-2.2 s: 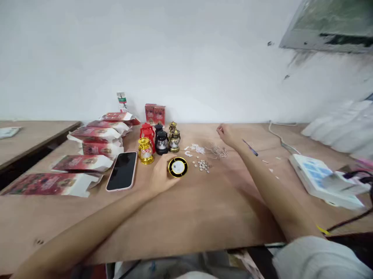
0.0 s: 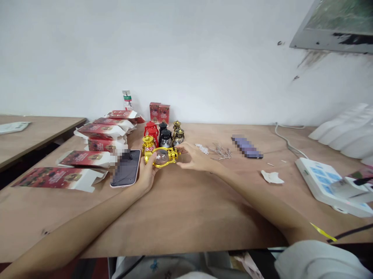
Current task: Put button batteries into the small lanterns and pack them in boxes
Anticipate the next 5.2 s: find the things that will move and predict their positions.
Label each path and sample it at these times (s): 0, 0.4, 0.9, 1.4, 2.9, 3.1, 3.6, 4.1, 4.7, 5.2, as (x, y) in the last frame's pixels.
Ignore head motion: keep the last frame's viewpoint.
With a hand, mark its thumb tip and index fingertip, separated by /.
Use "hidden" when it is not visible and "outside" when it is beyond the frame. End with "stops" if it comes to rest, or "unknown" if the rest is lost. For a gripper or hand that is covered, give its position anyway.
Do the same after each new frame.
small gold lantern: (163, 157) (163, 158) (163, 158) (164, 159) (172, 161) (172, 162) (176, 164) stops
red printed cardboard box: (87, 159) (87, 159) (87, 159) (87, 159) (87, 159) (87, 159) (87, 159) (94, 155) (164, 128) (174, 138)
left hand: (159, 152)/(155, 152) (159, 152)/(157, 150) (158, 153)/(156, 151) (159, 154)/(154, 153) (176, 171)/(167, 165) (176, 173)/(167, 167) (154, 178)/(154, 173) (106, 155)/(97, 147) (179, 151)/(169, 137) (180, 154)/(182, 133)
right hand: (178, 164)/(174, 151) (179, 164)/(174, 150) (178, 167)/(176, 156) (181, 169)/(178, 158) (185, 159)/(179, 153) (179, 174)/(174, 177) (183, 176)/(184, 175) (174, 168)/(178, 168) (181, 151)/(180, 129) (198, 141)/(181, 134)

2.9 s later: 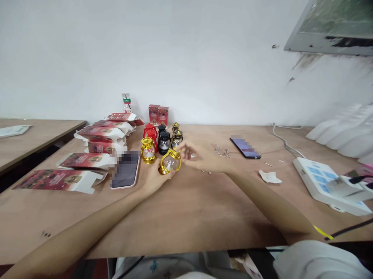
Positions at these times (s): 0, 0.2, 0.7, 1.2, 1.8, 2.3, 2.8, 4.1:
red printed cardboard box: (88, 161) (88, 161) (88, 161) (93, 157) (163, 130) (171, 139) (175, 139) (177, 142)
left hand: (175, 172)/(166, 166) (175, 174)/(166, 168) (153, 179)/(153, 174) (105, 157)/(97, 149) (177, 152)/(167, 139) (178, 155)/(180, 134) (180, 154)/(176, 139) (184, 151)/(184, 137)
right hand: (183, 160)/(177, 154) (177, 174)/(172, 177) (182, 176)/(183, 175) (173, 169)/(176, 169) (179, 152)/(177, 131) (195, 142)/(178, 135) (183, 151)/(182, 131) (189, 141)/(193, 138)

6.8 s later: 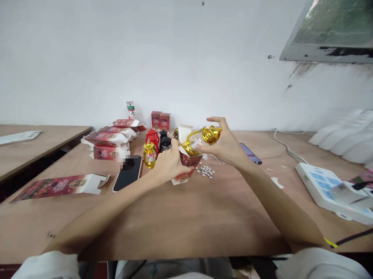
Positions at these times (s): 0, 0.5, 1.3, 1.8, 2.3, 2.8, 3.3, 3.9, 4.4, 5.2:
small gold lantern: (200, 139) (191, 146) hidden hidden hidden hidden hidden hidden hidden hidden
small gold lantern: (150, 155) (150, 155) (150, 155) (150, 155) (150, 155) (150, 155) (150, 155) (150, 155) (154, 151) (178, 156)
red printed cardboard box: (185, 161) (187, 164) (188, 166) (187, 167) (186, 165) (194, 156) (180, 119) (175, 122) stops
left hand: (193, 167)/(181, 146) (192, 167)/(181, 143) (194, 172)/(197, 148) (190, 170)/(189, 153) (191, 170)/(183, 155) (193, 182)/(188, 158) (192, 182)/(191, 169) (195, 190)/(193, 170) (178, 161)/(180, 155) (183, 165)/(178, 155)
right hand: (197, 148)/(206, 121) (192, 153)/(191, 135) (197, 146)/(196, 120) (193, 149)/(183, 147) (190, 151)/(180, 151) (195, 159)/(188, 141) (180, 124)/(180, 110) (157, 126)/(150, 124) (162, 155)/(161, 148) (198, 170)/(196, 166)

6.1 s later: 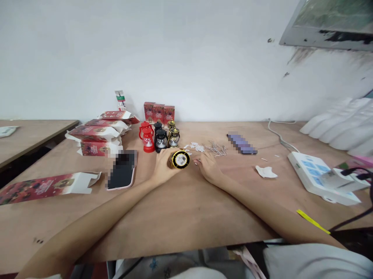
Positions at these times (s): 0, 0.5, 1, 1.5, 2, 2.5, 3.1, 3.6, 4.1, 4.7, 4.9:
small gold lantern: (180, 160) (180, 160) (183, 165) (181, 161) (180, 160) (183, 163) (184, 165) (181, 160) (186, 169) (186, 165) (184, 162)
silver button battery: hidden (197, 162) (187, 165) hidden hidden hidden hidden hidden hidden hidden hidden
silver button battery: hidden hidden hidden hidden hidden (198, 157) (192, 163) hidden hidden hidden hidden
left hand: (181, 165)/(180, 152) (181, 166)/(181, 153) (185, 170)/(187, 159) (180, 168)/(184, 154) (179, 168)/(180, 153) (182, 169)/(183, 156) (183, 172)/(186, 158) (179, 169)/(180, 152) (186, 177)/(187, 160) (184, 173)/(186, 159) (182, 169)/(183, 156)
right hand: (194, 160)/(193, 164) (199, 163)/(196, 162) (194, 170)/(185, 166) (197, 166)/(189, 160) (197, 164)/(196, 165) (199, 160)/(199, 162) (198, 165)/(193, 163) (202, 169)/(201, 171) (194, 171)/(194, 171) (191, 176)/(183, 168) (191, 173)/(183, 163)

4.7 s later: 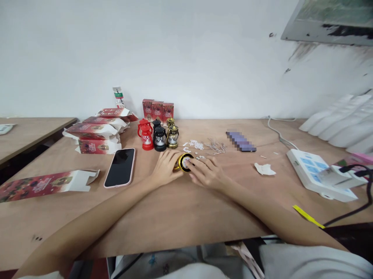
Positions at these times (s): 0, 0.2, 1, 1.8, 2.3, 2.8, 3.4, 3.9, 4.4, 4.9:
white plastic battery cover: hidden hidden hidden hidden (196, 155) (190, 160) (192, 161) (193, 162) (192, 166) (192, 168)
right hand: (190, 174)/(182, 166) (190, 170)/(182, 161) (207, 149)/(202, 145) (201, 150)/(201, 150) (198, 156)/(196, 155) (193, 163)/(190, 161) (198, 161)/(191, 160) (196, 163)/(192, 166) stops

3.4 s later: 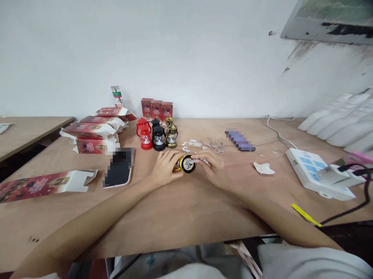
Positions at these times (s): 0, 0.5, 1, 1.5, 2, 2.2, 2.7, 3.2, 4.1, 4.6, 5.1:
small gold lantern: (186, 164) (186, 165) (186, 166) (186, 167) (186, 171) (178, 159) (173, 155) (174, 157) (171, 150) stops
white plastic battery cover: (191, 160) (192, 162) (191, 165) (191, 168) (190, 172) (179, 159) (175, 154) (176, 156) (175, 146) stops
left hand: (183, 170)/(185, 157) (183, 172)/(188, 157) (182, 172)/(188, 157) (182, 171)/(187, 158) (183, 175)/(186, 161) (178, 166)/(178, 153) (172, 162)/(173, 149) (173, 164)/(174, 156) (174, 157)/(170, 149) stops
right hand: (197, 160)/(190, 160) (195, 163)/(191, 166) (193, 164)/(192, 166) (193, 165)/(192, 168) (189, 169)/(194, 165) (192, 145)/(191, 146) (183, 153)/(178, 151) (182, 157)/(178, 157) (187, 146)/(185, 148) (187, 152)/(188, 153) (188, 149)/(187, 149)

